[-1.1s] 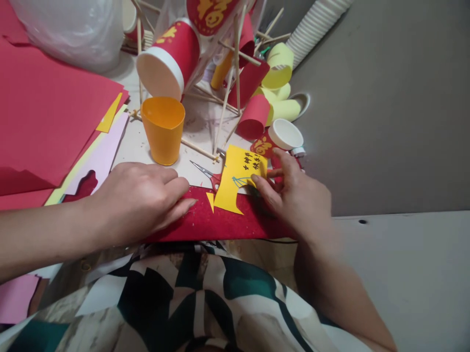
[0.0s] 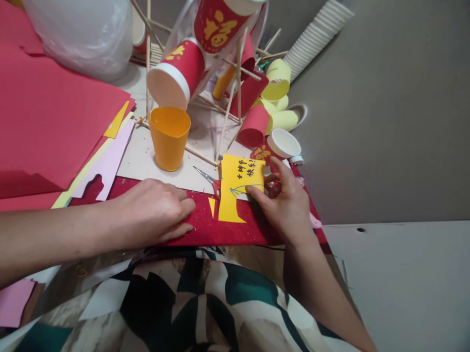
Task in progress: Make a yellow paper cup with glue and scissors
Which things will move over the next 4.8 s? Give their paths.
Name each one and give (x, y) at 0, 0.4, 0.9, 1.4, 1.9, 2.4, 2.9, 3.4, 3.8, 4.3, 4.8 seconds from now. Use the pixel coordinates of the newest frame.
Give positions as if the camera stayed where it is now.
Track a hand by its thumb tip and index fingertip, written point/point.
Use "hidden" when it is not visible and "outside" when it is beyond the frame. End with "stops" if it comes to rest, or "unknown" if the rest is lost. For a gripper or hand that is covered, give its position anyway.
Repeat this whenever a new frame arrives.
yellow paper sheet with black writing: (239, 183) (244, 184) (224, 182) (209, 187) (270, 170) (181, 166) (217, 148) (190, 168) (193, 193) (199, 195) (204, 205)
yellow-orange handmade paper cup: (170, 138) (170, 138) (168, 136) (170, 142) (178, 148) (175, 143) (170, 134) stops
left hand: (188, 221)/(174, 217) (194, 184)/(192, 170) (181, 146)/(151, 77) (179, 148)/(154, 77) (185, 163)/(166, 89) (195, 161)/(182, 109) (173, 166)/(177, 60) (178, 131)/(188, 109) (190, 172)/(199, 170) (197, 166)/(207, 167) (194, 165)/(201, 158)
right hand: (249, 185)/(267, 158) (264, 181)/(267, 169) (244, 170)/(238, 169) (222, 168)/(217, 150) (280, 135)/(269, 114) (211, 124)/(210, 107) (258, 121)/(267, 104) (231, 157)/(251, 109) (212, 166)/(214, 166) (206, 175)/(204, 160) (214, 172)/(201, 156)

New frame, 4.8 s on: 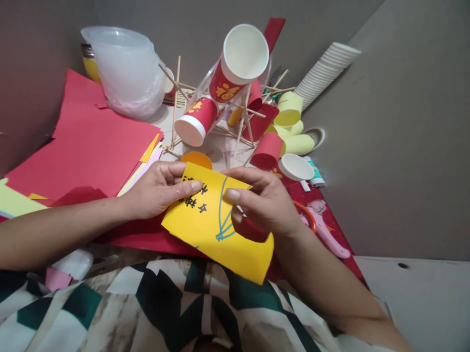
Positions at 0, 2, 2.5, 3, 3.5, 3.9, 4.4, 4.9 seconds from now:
yellow paper sheet with black writing: (214, 217) (232, 237) (227, 239) (217, 238) (214, 196) (202, 123) (202, 124) (202, 105)
left hand: (208, 187)/(213, 182) (204, 226)/(213, 217) (156, 213)/(160, 225) (153, 196)/(155, 197) (200, 209)/(203, 209) (208, 187)/(206, 194) (212, 183)/(208, 183) (217, 165)/(209, 178)
right hand: (222, 193)/(214, 179) (229, 204)/(217, 206) (226, 212)/(211, 207) (213, 202)/(205, 194) (239, 181)/(233, 166) (283, 181)/(246, 161) (231, 195)/(228, 200) (240, 186)/(236, 192)

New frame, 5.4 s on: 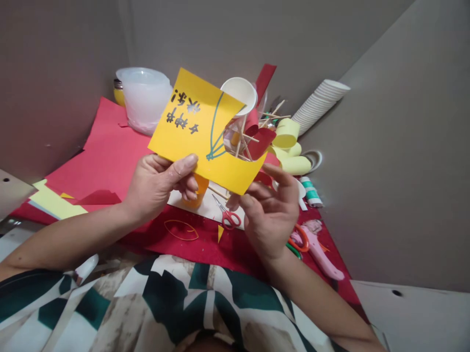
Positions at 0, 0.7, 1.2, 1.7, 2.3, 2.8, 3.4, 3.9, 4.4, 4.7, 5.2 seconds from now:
yellow paper sheet with black writing: (204, 129) (240, 196) (223, 213) (214, 208) (209, 213) (213, 220) (213, 230) (212, 233) (206, 236) (209, 234) (205, 239)
left hand: (203, 158)/(194, 178) (161, 119)/(173, 130) (223, 193)/(223, 185) (212, 188)/(215, 183) (203, 196)/(216, 192) (202, 210)/(227, 215) (205, 219)/(227, 225) (212, 217)/(209, 223) (210, 221)/(198, 232) stops
right hand: (237, 199)/(261, 176) (306, 189)/(306, 193) (248, 191)/(247, 187) (233, 192)/(235, 185) (235, 200)/(228, 195) (233, 201)/(228, 209) (224, 221)/(231, 236) (222, 226)/(239, 244) (218, 225)/(228, 240) (224, 217)/(252, 233) (222, 228)/(240, 240)

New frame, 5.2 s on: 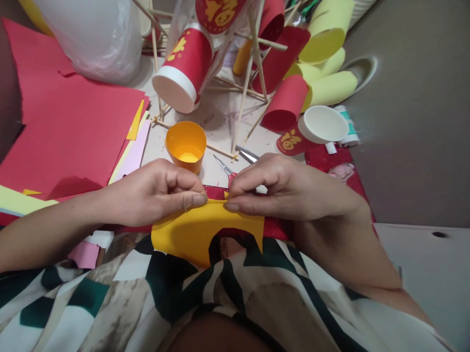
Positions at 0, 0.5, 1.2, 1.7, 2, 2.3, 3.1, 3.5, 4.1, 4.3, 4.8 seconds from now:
yellow paper sheet with black writing: (206, 227) (208, 230) (214, 217) (208, 209) (213, 216) (207, 228) (214, 235) (211, 242) (205, 237) (205, 236) (201, 222)
left hand: (208, 201)/(196, 219) (198, 196)/(174, 216) (190, 177)/(193, 191) (190, 183)/(196, 179) (195, 188)/(202, 191) (197, 191)/(211, 187) (194, 195)/(212, 206) (197, 203)/(211, 204) (199, 202)/(202, 206) (200, 197)/(200, 204) (195, 186)/(185, 198)
right hand: (227, 209)/(252, 218) (235, 207)/(255, 220) (248, 199)/(254, 208) (241, 194)/(254, 207) (232, 209)/(240, 215) (218, 211)/(226, 216) (217, 204)/(221, 216) (211, 217)/(214, 217) (205, 208)/(221, 218) (206, 204)/(230, 217) (210, 202)/(234, 215)

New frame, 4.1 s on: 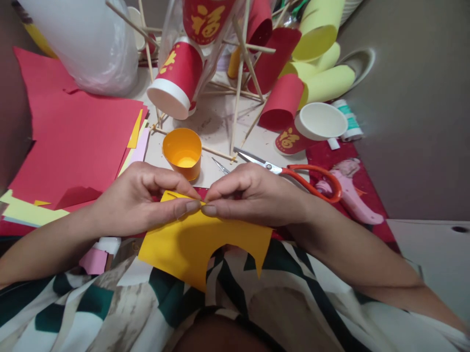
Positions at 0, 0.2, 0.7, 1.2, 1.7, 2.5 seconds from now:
yellow paper sheet with black writing: (203, 241) (203, 240) (198, 226) (195, 226) (192, 244) (186, 229)
left hand: (196, 206)/(199, 211) (197, 201)/(197, 208) (191, 192)/(182, 203) (183, 197)/(177, 208) (195, 208)/(184, 223) (191, 198)/(180, 215)
right hand: (202, 212)/(219, 221) (203, 208)/(227, 220) (207, 206)/(231, 217) (212, 208)/(238, 220) (206, 220)/(235, 224) (217, 200)/(234, 210)

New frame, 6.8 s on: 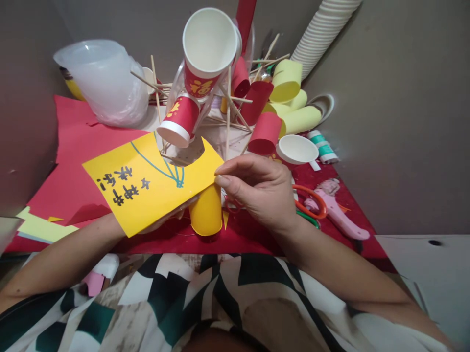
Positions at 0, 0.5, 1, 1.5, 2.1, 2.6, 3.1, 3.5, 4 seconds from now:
yellow paper sheet with black writing: (151, 180) (152, 179) (169, 174) (184, 152) (212, 81) (179, 202) (190, 210) (187, 209) (197, 209)
yellow-orange handmade paper cup: hidden (206, 210) (204, 203) (193, 179) (181, 171) stops
right hand: (213, 178)/(218, 176) (211, 187)/(212, 179) (220, 173)/(223, 167) (245, 158)/(254, 152) (278, 140)/(280, 143) (233, 193)/(241, 193) (217, 193)/(222, 199) (211, 195)/(214, 202) (216, 191)/(218, 199)

